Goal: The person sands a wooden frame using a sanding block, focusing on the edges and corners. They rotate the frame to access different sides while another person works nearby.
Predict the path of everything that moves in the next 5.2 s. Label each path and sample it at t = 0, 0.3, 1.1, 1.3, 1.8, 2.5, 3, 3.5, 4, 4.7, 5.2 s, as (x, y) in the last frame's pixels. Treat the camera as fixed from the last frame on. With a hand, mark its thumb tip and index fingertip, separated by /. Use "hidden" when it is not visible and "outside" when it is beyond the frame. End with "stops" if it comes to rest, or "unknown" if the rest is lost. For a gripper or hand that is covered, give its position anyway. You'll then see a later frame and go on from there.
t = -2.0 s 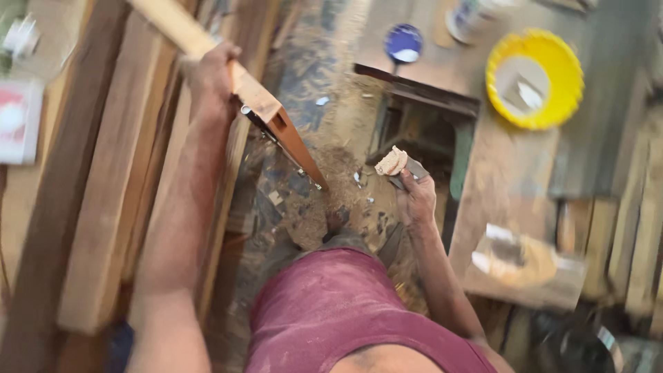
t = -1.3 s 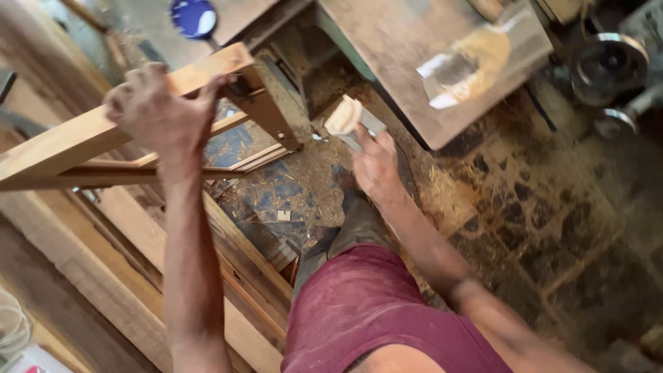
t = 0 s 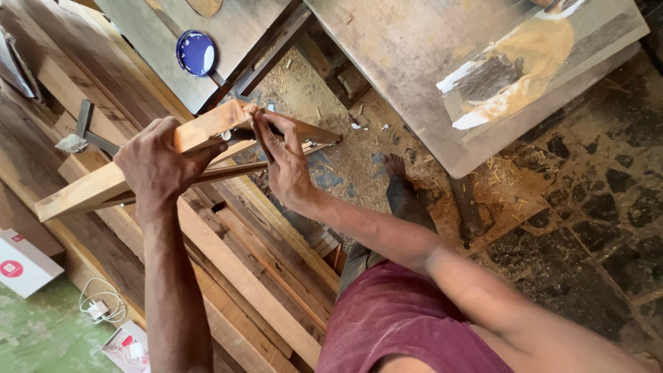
wooden window frame: (202, 150) (195, 147) (186, 145) (186, 140) (179, 139) (173, 135) (174, 137) (178, 150) (171, 151) (175, 136) (173, 131)
metal scraper with putty: (261, 133) (258, 138) (305, 102) (313, 114) (291, 93) (224, 92) (219, 102) (260, 92) (228, 70) (252, 80) (233, 90)
left hand: (226, 146)/(178, 149) (213, 150)/(174, 149) (199, 128)/(163, 118) (193, 107)/(150, 101) (196, 115)/(152, 105) (198, 115)/(154, 110) (192, 114)/(149, 112) (196, 124)/(146, 120) (195, 120)/(145, 116) (194, 113)/(147, 109) (189, 105)/(149, 106)
right hand: (274, 141)/(256, 124) (273, 151)/(254, 135) (309, 118)/(297, 109) (316, 131)/(304, 120) (292, 107)/(288, 94) (231, 105)/(224, 69) (228, 132)/(208, 102) (261, 80)/(265, 97) (226, 51)/(237, 71) (252, 85)/(246, 73) (245, 103)/(232, 86)

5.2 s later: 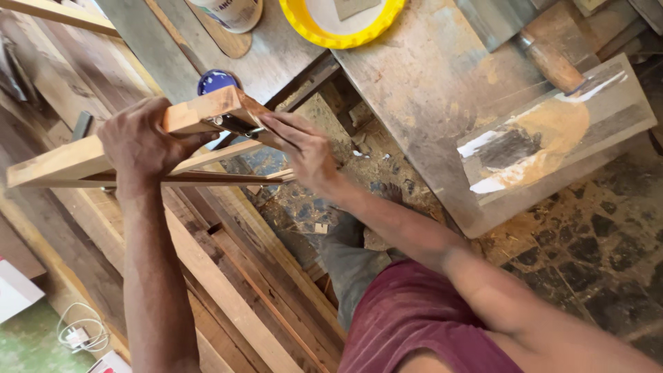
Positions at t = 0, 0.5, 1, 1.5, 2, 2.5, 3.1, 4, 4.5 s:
metal scraper with putty: (265, 122) (256, 97) (280, 126) (258, 111) (298, 107) (258, 101) (272, 110) (258, 108) (286, 129)
right hand: (275, 134)/(265, 119) (272, 102)/(258, 99) (287, 131)/(276, 129) (264, 118)/(256, 101) (296, 110)/(290, 107) (257, 85)/(268, 97) (271, 117)/(264, 105) (267, 115)/(253, 107) (288, 136)/(275, 130)

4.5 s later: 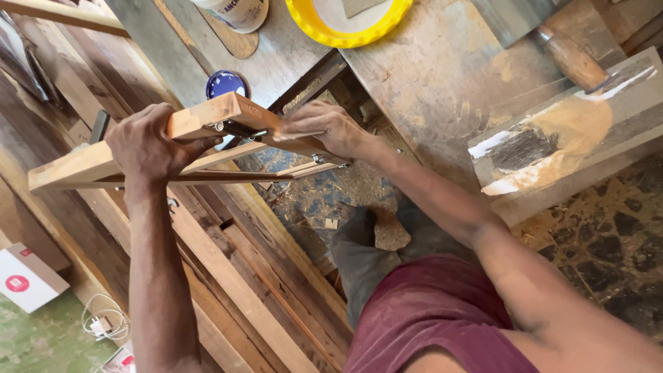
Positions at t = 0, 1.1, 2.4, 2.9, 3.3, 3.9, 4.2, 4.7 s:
wooden window frame: (212, 155) (204, 160) (195, 165) (207, 172) (198, 170) (171, 194) (166, 214) (187, 195)
metal scraper with putty: (295, 131) (283, 112) (254, 131) (262, 112) (271, 133) (349, 142) (376, 170) (351, 120)
left hand: (217, 138)/(177, 129) (222, 136)/(177, 128) (218, 144)/(174, 138) (218, 149)/(178, 144) (219, 148)/(176, 139) (180, 151)/(128, 132) (161, 160)/(101, 145) (167, 126)/(141, 117)
right hand: (298, 137)/(285, 132) (288, 103)/(292, 113) (265, 147)/(257, 125) (276, 121)/(262, 115) (275, 139)/(263, 135) (355, 143)/(355, 137) (375, 175)/(378, 173) (355, 128)/(344, 108)

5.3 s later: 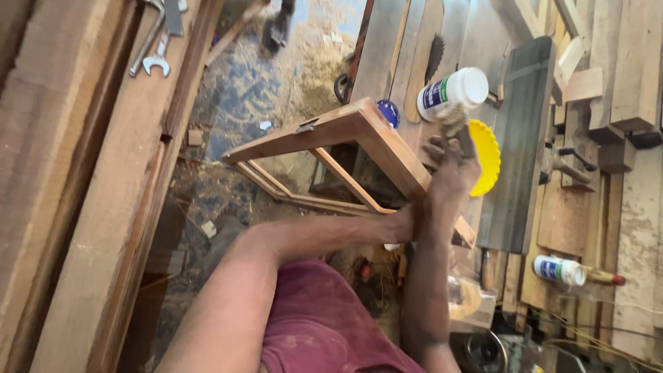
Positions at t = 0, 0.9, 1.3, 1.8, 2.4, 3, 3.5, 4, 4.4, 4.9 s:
wooden window frame: (342, 171) (337, 209) (336, 237) (305, 225) (302, 212) (273, 180) (267, 187) (295, 213) (303, 230) (282, 187)
metal scraper with putty: (458, 130) (470, 317) (457, 365) (457, 331) (315, 173) hidden hidden outside outside (512, 200)
left hand: (435, 225)/(442, 215) (298, 154)/(316, 168) (298, 189)/(324, 193) (316, 249)/(332, 258) (324, 245)/(340, 255) (307, 232)/(318, 237) (254, 242)/(270, 238) (301, 226)/(297, 192) (326, 217)/(319, 184) (340, 153)/(334, 139)
right hand: (454, 139)/(449, 131) (473, 317)/(462, 311) (467, 346)/(456, 342) (456, 331)/(445, 316) (318, 176)/(308, 185) (350, 222)/(331, 218) (323, 255)/(299, 249) outside outside (520, 215)/(511, 202)

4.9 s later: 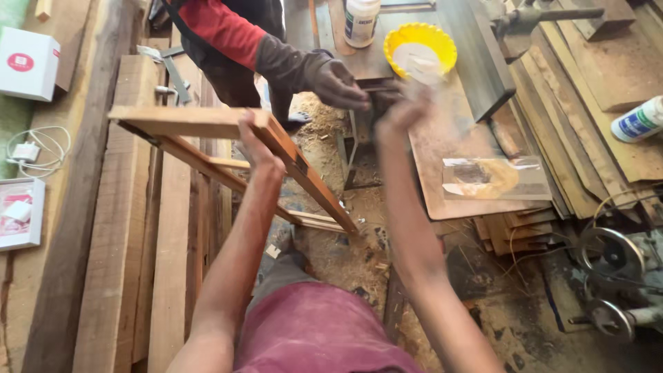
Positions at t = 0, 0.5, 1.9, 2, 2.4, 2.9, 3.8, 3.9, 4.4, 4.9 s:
wooden window frame: (238, 164) (290, 184) (317, 197) (305, 202) (331, 197) (319, 199) (320, 193) (321, 194) (319, 200) (309, 192)
metal scraper with putty: (420, 73) (418, 241) (426, 185) (415, 180) (352, 215) (320, 131) (404, 245) (417, 240) (414, 100) (403, 178)
left hand: (250, 117)/(259, 118) (327, 164)/(332, 166) (389, 172)/(390, 177) (386, 181)/(391, 185) (390, 186)/(398, 190) (388, 181)/(396, 185) (373, 183)/(376, 188) (377, 186)/(379, 193) (381, 191)/(386, 194) (377, 183)/(382, 186)
right hand: (431, 77)/(425, 76) (428, 251)/(407, 235) (425, 219)/(387, 214) (418, 218)/(391, 210) (353, 230)/(340, 221) (319, 156)/(306, 141) (403, 254)/(387, 254) (410, 248)/(392, 251) (409, 114)/(384, 122) (388, 200)/(392, 176)

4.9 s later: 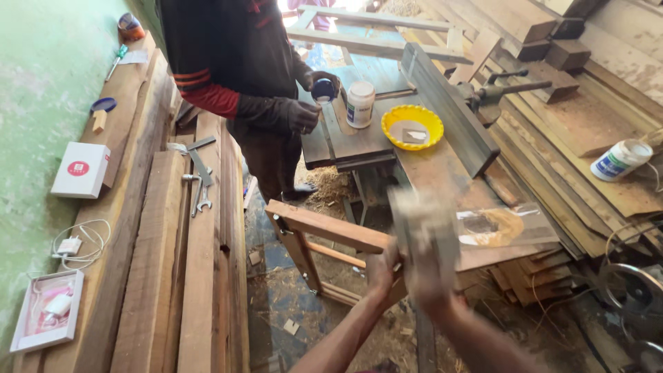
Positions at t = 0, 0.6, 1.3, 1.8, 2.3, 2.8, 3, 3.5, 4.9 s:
wooden window frame: (337, 254) (346, 255) (344, 256) (342, 252) (368, 242) (385, 254) (399, 259) (397, 257) (392, 253)
metal scraper with putty: (423, 228) (460, 302) (456, 283) (456, 289) (485, 322) (470, 328) (464, 314) (429, 289) (445, 301)
left hand: (397, 239)/(401, 242) (396, 246)/(394, 249) (390, 238)/(389, 245) (392, 238)/(392, 245) (404, 259)/(396, 275) (413, 289)/(409, 256) (417, 285)/(416, 260) (415, 285)/(414, 259) (414, 284)/(407, 258)
right hand: (414, 247)/(412, 228) (456, 309)/(436, 314) (456, 290)/(430, 292) (460, 297)/(437, 293) (492, 333)/(462, 324) (468, 332)/(464, 330) (458, 316)/(461, 310) (419, 299)/(443, 290) (449, 305)/(438, 300)

